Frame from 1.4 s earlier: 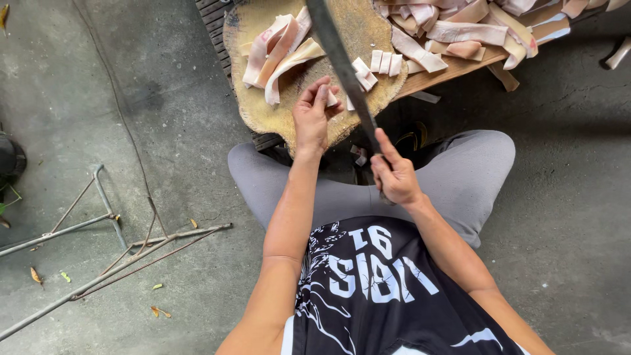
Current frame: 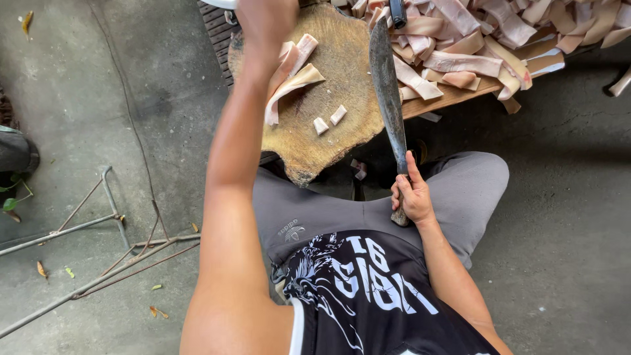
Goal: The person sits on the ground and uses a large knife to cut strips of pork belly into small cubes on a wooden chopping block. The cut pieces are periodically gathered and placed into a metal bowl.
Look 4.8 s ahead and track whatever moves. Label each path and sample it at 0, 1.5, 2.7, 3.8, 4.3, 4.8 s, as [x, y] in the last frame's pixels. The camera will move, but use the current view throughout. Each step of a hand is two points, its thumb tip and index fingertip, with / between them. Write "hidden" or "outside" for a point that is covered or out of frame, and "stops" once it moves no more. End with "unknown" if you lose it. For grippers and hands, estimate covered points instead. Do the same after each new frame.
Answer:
large machete knife: [389, 108] [397, 94] [357, 93] [358, 90] [357, 88] [334, 100]
cream-white pork strip: [290, 87] [315, 75] [340, 119] [333, 125] [328, 128] [318, 136]
left hand: outside [308, 84]/[310, 80] [321, 143]/[322, 128] [313, 145]/[314, 132] [312, 143]/[313, 133] [305, 146]/[307, 137]
right hand: [399, 180]/[409, 152] [404, 160]/[416, 132] [379, 163]/[380, 138] [383, 169]/[387, 145] [379, 170]/[382, 143] [372, 176]/[369, 149]

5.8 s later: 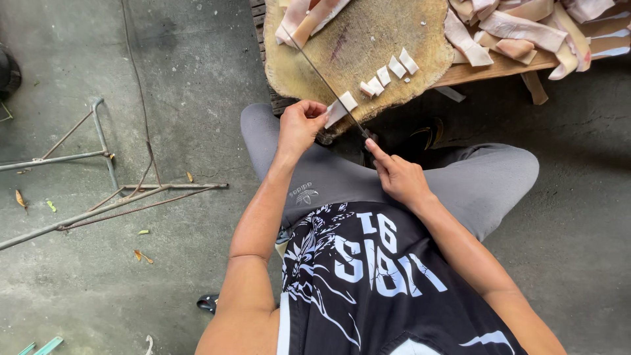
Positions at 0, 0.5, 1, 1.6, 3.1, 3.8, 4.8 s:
large machete knife: [333, 95] [321, 92] [337, 79] [326, 74] [450, 74] stops
cream-white pork strip: [338, 109] [331, 115] [322, 112] [327, 96] hidden hidden hidden
bunch of pork cubes: [388, 75] [388, 75] [388, 75] [388, 75] [402, 94] hidden hidden
left hand: [326, 116]/[323, 110] [324, 116]/[313, 108] [308, 113]/[303, 111] [332, 98]/[322, 86] [400, 108]/[406, 103] unknown
right hand: [376, 165]/[370, 141] [375, 174]/[371, 150] [378, 166]/[378, 137] [370, 157]/[368, 128] [434, 154]/[453, 128] [437, 150]/[456, 122] [437, 150]/[458, 122]

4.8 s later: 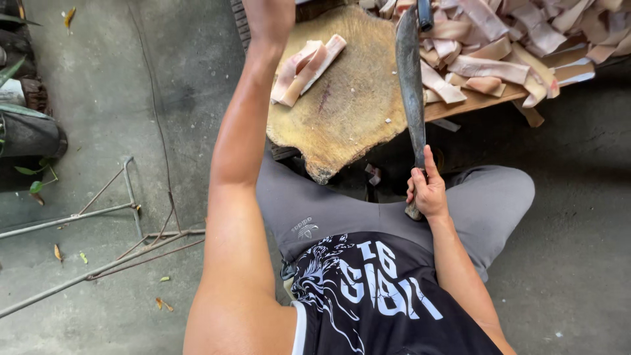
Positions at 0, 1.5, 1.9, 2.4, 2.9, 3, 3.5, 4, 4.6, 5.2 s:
large machete knife: [413, 103] [362, 107] [365, 121] [350, 122] [344, 118] [345, 126] [327, 127] [324, 120] [387, 97] [420, 102]
tan-skinned pork strip: [305, 75] [347, 125] [351, 129] [348, 130] [346, 133] [345, 134] [342, 138] [335, 138] hidden hidden
bunch of pork cubes: hidden hidden hidden hidden [354, 112] [354, 112] [354, 112] [354, 112] [354, 112] [338, 60]
left hand: outside/[285, 8] [320, 144]/[312, 135] [320, 144]/[313, 140] [318, 144]/[314, 138] [319, 143]/[316, 138] [319, 143]/[316, 138] [318, 145]/[314, 139] [314, 143]/[302, 137] [362, 117]/[335, 96] [345, 47]/[340, 40]
right hand: [413, 172]/[427, 145] [397, 187]/[398, 161] [394, 184]/[392, 159] [384, 187]/[380, 163] [384, 192]/[381, 168] [380, 188]/[377, 163] [373, 196]/[368, 173] [369, 194]/[364, 172] [402, 177]/[408, 149] [422, 177]/[434, 151]

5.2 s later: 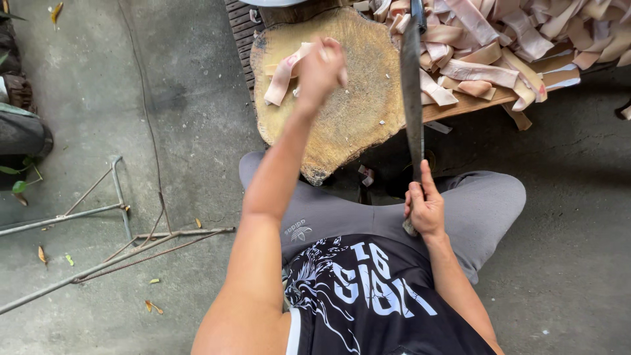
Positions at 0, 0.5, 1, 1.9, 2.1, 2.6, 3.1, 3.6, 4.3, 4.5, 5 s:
large machete knife: [413, 113] [403, 119] [390, 118] [365, 121] [342, 131] [329, 131] [327, 128] [333, 121] [303, 129] [310, 135] [298, 133]
pale pink fatty pork strip: [315, 64] [324, 54] [333, 118] [322, 144] [323, 146] [321, 147] [321, 149] [315, 148] [314, 149] [317, 148] [308, 152]
left hand: [341, 55]/[337, 48] [315, 56]/[308, 50] [331, 125]/[328, 125] [303, 157]/[302, 149] [305, 159]/[305, 151] [305, 158]/[307, 151] [306, 159]/[305, 152] [305, 156]/[305, 150] [307, 153]/[306, 149] [305, 150]/[304, 146] [300, 153]/[292, 145]
right hand: [412, 187]/[424, 161] [408, 184]/[420, 158] [399, 187]/[410, 160] [384, 199]/[387, 177] [372, 194]/[370, 169] [366, 197]/[362, 174] [369, 200]/[364, 178] [368, 201]/[368, 179] [354, 201]/[348, 179] [352, 198]/[345, 174] [347, 206]/[339, 183]

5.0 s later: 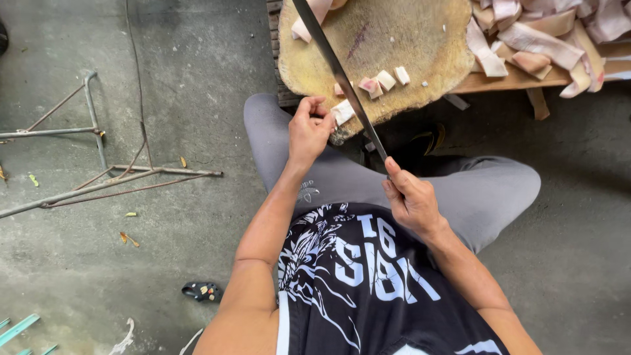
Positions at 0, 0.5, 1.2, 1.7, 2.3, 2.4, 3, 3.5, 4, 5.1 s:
large machete knife: [347, 89] [331, 96] [467, 83] [444, 86] [448, 81] [447, 88] [444, 80] [382, 79] [436, 93] [400, 85]
pink pork strip: [314, 15] [314, 15] [314, 15] [314, 15] [314, 15] [314, 15] [360, 50] [355, 110] [358, 113] [351, 122]
bunch of pork cubes: [380, 83] [380, 83] [402, 91] [389, 73] hidden hidden hidden hidden hidden hidden
left hand: [331, 112]/[323, 101] [316, 113]/[315, 111] [418, 92]/[375, 67] [396, 77]/[386, 72] outside outside [371, 58]/[376, 53] [365, 112]/[365, 95] [337, 132]/[333, 121] [333, 130]/[336, 123]
right hand: [384, 181]/[389, 155] [382, 165]/[376, 141] [441, 162]/[467, 134] [433, 160]/[448, 135] [435, 158]/[453, 132] [436, 161]/[452, 135] [435, 154]/[452, 126] [406, 165]/[411, 139] [438, 182]/[459, 162] [420, 174]/[428, 144]

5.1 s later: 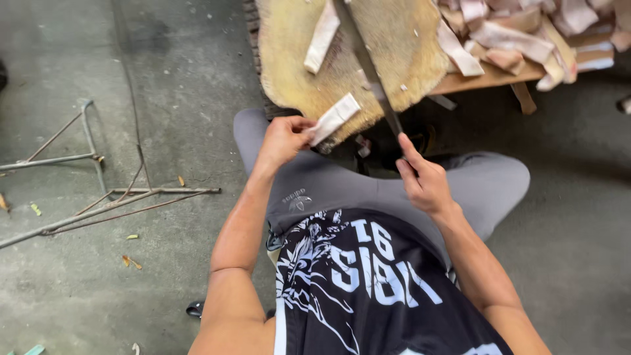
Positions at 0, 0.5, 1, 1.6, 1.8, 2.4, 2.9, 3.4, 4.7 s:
large machete knife: [372, 77] [336, 93] [331, 89] [338, 78] [308, 86] [301, 88] [325, 75] [320, 72] [314, 72]
pink pork strip: [333, 118] [332, 118] [326, 119] [323, 115] [324, 115] [322, 112] [322, 111] [318, 113] [318, 99]
left hand: [313, 128]/[316, 120] [310, 130]/[313, 121] [309, 131]/[309, 123] [310, 124]/[309, 115] [312, 124]/[311, 116] [308, 116]/[306, 110] [308, 113]/[304, 110] [307, 114]/[302, 108] [314, 109]/[303, 92]
right hand: [400, 163]/[404, 133] [376, 158]/[370, 133] [376, 165]/[371, 142] [376, 161]/[375, 139] [359, 154]/[351, 128] [350, 153]/[342, 131] [364, 159]/[361, 136] [358, 152]/[354, 124] [366, 160]/[360, 133]

